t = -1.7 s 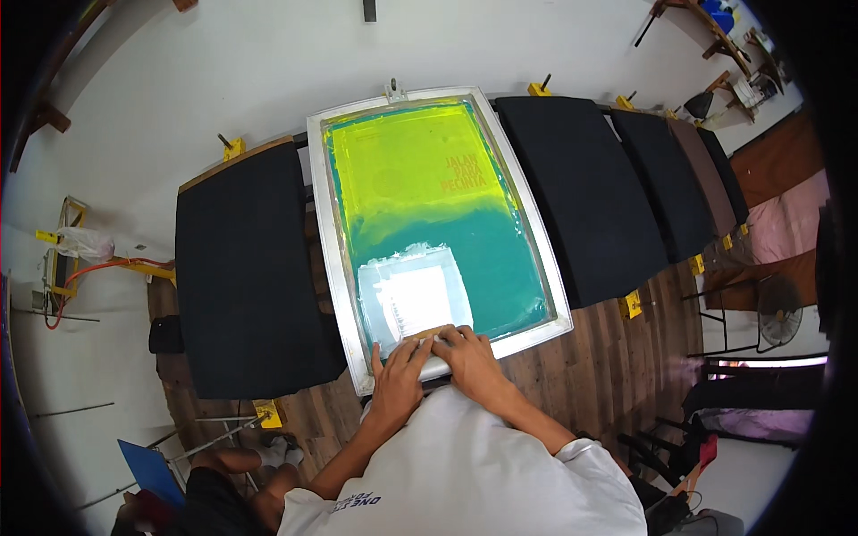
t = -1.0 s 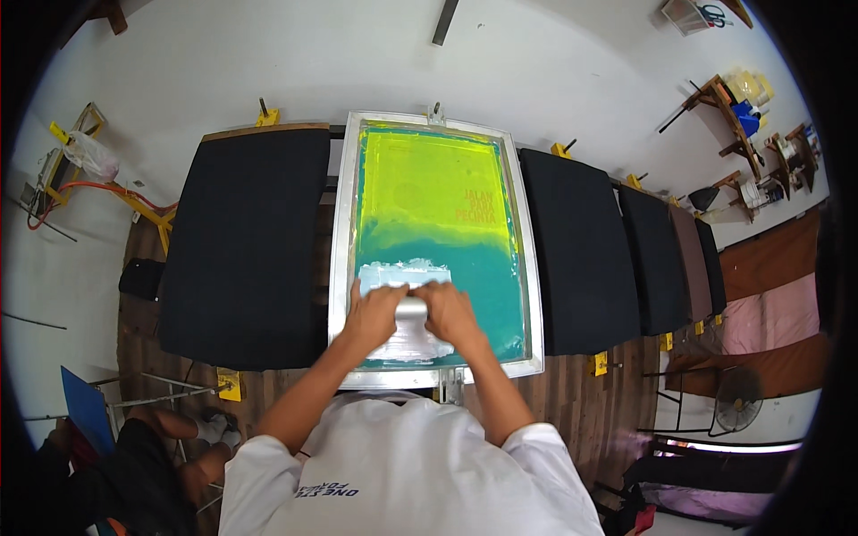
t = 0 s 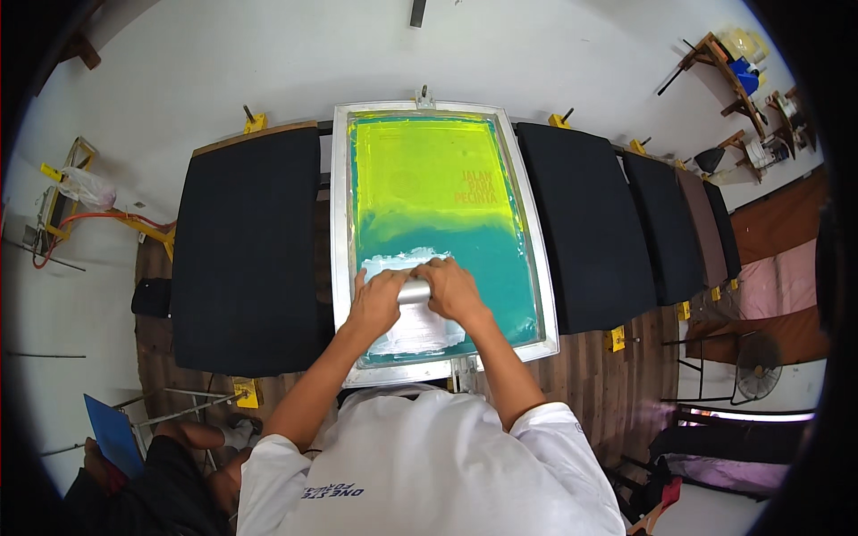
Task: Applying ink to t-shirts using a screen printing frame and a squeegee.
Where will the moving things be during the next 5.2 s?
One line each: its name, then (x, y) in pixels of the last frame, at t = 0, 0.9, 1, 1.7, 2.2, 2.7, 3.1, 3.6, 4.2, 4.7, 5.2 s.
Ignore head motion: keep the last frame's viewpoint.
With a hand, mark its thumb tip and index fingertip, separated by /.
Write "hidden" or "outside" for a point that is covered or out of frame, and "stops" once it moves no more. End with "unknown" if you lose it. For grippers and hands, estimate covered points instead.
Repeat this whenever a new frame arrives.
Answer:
aluminium-handled squeegee: (414, 288) (428, 312) (430, 342) (403, 332) (423, 290) (424, 343) (416, 294) (422, 346) (422, 360) (413, 310) (418, 331)
left hand: (390, 300)/(406, 276) (402, 325)/(419, 307) (402, 352)/(424, 332) (378, 347)/(396, 320) (398, 300)/(418, 282) (400, 357)/(416, 330) (392, 302)/(408, 284) (402, 355)/(413, 341) (400, 370)/(413, 352) (388, 321)/(405, 302) (395, 339)/(411, 322)
right hand: (433, 292)/(417, 278) (448, 326)/(433, 303) (452, 359)/(435, 330) (425, 338)/(412, 321) (444, 300)/(427, 286) (450, 352)/(427, 328) (435, 302)/(422, 282) (445, 355)/(428, 336) (446, 367)/(426, 346) (429, 317)/(421, 299) (441, 339)/(426, 319)

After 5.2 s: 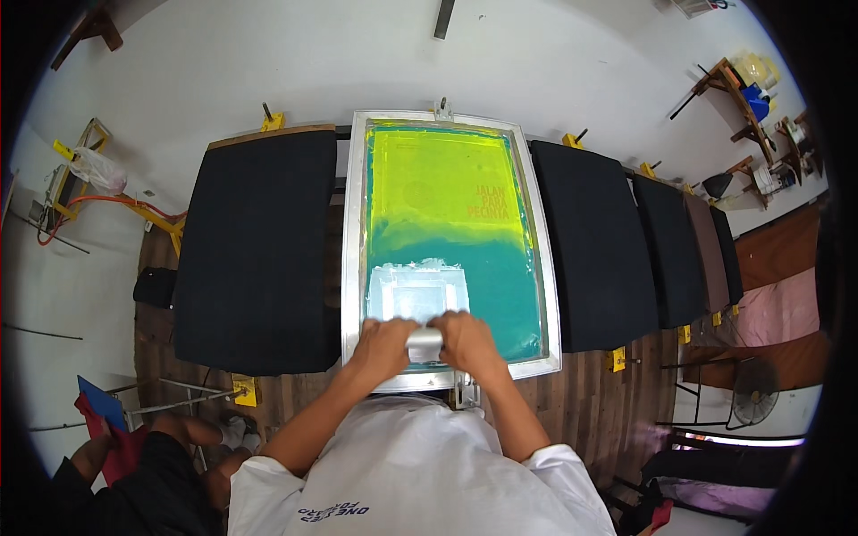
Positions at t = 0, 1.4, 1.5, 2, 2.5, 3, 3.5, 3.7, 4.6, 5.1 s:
aluminium-handled squeegee: (425, 340) (423, 354) (424, 320) (432, 356) (428, 328) (424, 311) (427, 348) (429, 308) (441, 358) (399, 286)
left hand: (402, 347)/(418, 330) (401, 365)/(417, 346) (401, 331)/(419, 313) (407, 368)/(423, 346) (403, 339)/(418, 321) (401, 322)/(418, 304) (402, 358)/(419, 337) (406, 316)/(422, 298) (416, 358)/(435, 347) (379, 294)/(395, 284)
right hand: (447, 349)/(433, 329) (448, 361)/(432, 343) (449, 331)/(433, 311) (452, 367)/(434, 344) (447, 339)/(435, 318) (444, 321)/(434, 301) (450, 360)/(435, 336) (452, 319)/(437, 298) (456, 371)/(451, 347) (418, 296)/(412, 279)

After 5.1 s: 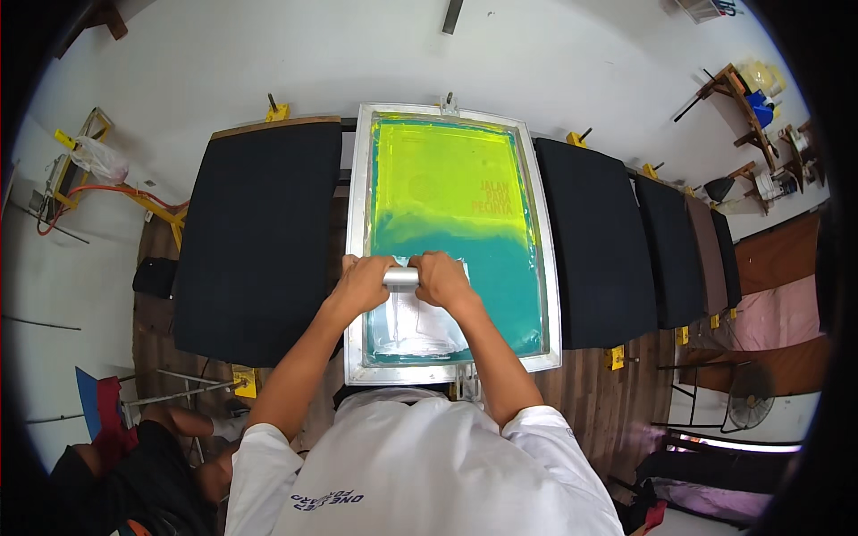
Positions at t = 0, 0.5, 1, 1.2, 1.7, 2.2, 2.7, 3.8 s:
aluminium-handled squeegee: (401, 277) (411, 354) (431, 309) (425, 356) (422, 311) (444, 300) (429, 328) (424, 281)
left hand: (380, 285)/(396, 274) (387, 366)/(403, 343) (407, 319)/(424, 300) (404, 374)/(421, 350) (398, 325)/(417, 304) (417, 304)/(434, 289) (402, 334)/(420, 313) (400, 288)/(416, 273)
right hand: (419, 288)/(414, 270) (431, 355)/(422, 338) (451, 324)/(439, 297) (448, 374)/(435, 345) (446, 324)/(431, 301) (461, 311)/(450, 287) (450, 337)/(436, 312) (441, 289)/(432, 273)

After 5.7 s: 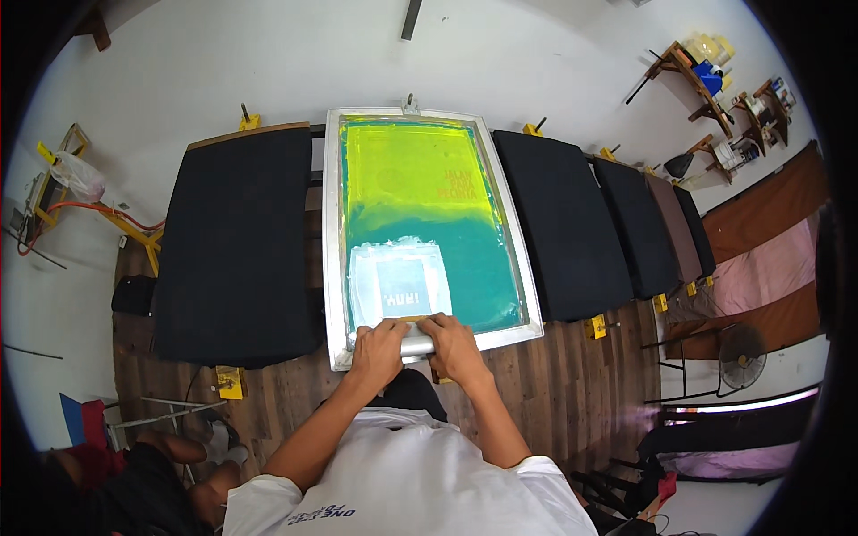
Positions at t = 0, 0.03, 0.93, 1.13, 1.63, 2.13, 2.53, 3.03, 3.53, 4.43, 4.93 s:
right hand: (434, 354)/(422, 323) (435, 355)/(422, 323) (466, 369)/(453, 379) (463, 370)/(448, 383) (462, 371)/(449, 382) (462, 366)/(451, 380) (464, 367)/(451, 382) (464, 366)/(449, 378) stops

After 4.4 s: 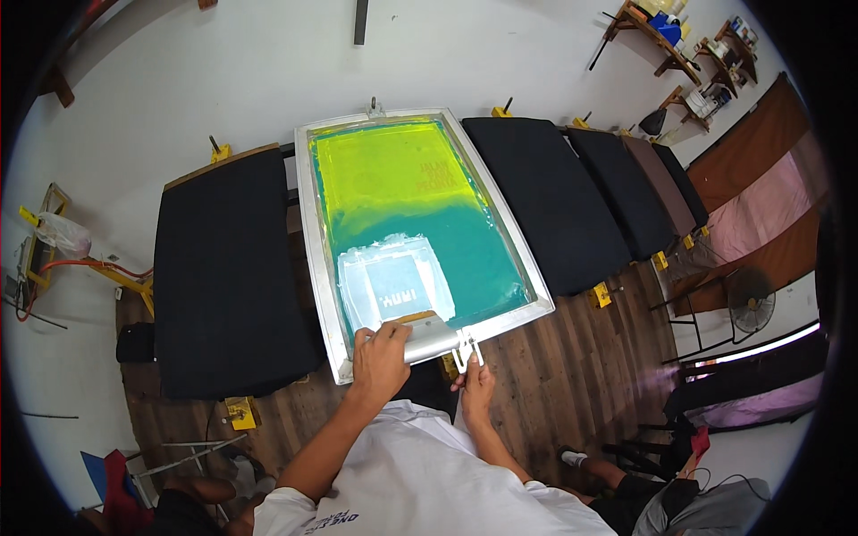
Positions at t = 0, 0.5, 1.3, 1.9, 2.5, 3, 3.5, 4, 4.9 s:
aluminium-handled squeegee: (417, 339) (418, 339) (418, 338) (403, 280) (412, 306) (410, 321) (422, 328) (404, 287) (422, 332)
left hand: (396, 359)/(406, 331) (396, 358)/(406, 330) (396, 350)/(406, 329) (388, 300)/(389, 285) (391, 319)/(403, 300) (391, 333)/(402, 319) (400, 342)/(410, 322) (384, 300)/(393, 280) (399, 345)/(413, 320)
right hand: (475, 355)/(461, 368) (474, 355)/(462, 367) (463, 365)/(475, 353) (427, 285)/(412, 279) (432, 306)/(418, 295) (430, 322)/(415, 310) (446, 330)/(425, 316) (419, 291)/(405, 276) (443, 338)/(423, 320)

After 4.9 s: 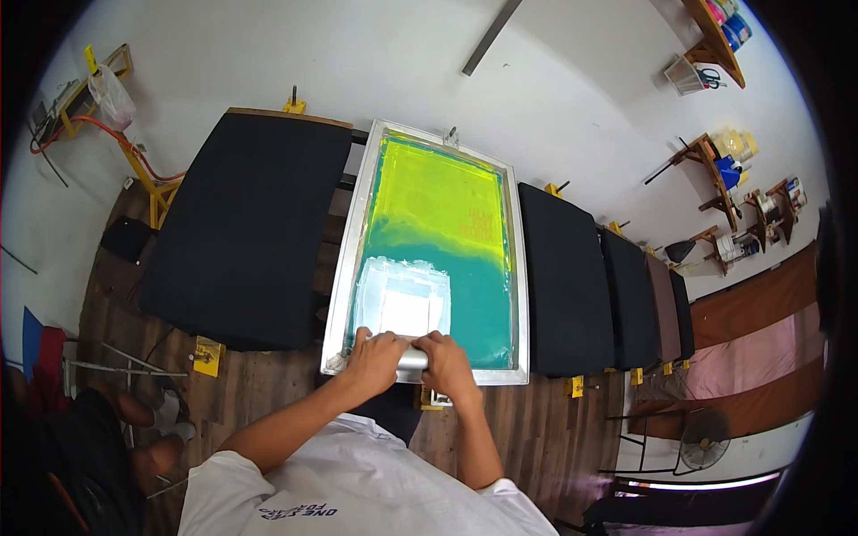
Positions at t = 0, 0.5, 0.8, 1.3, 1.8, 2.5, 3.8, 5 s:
aluminium-handled squeegee: (412, 356) (400, 340) (394, 289) (386, 344) (426, 305) (406, 324) (405, 321) (434, 342)
left hand: (386, 360)/(407, 342) (376, 346)/(398, 328) (372, 297)/(387, 291) (367, 355)/(381, 340) (403, 311)/(417, 302) (384, 330)/(403, 312) (382, 327)/(401, 310) (408, 340)/(416, 335)
right hand: (427, 369)/(417, 346) (417, 353)/(409, 330) (413, 303)/(404, 287) (404, 350)/(396, 335) (438, 318)/(432, 302) (421, 336)/(414, 317) (420, 332)/(412, 313) (449, 353)/(441, 337)

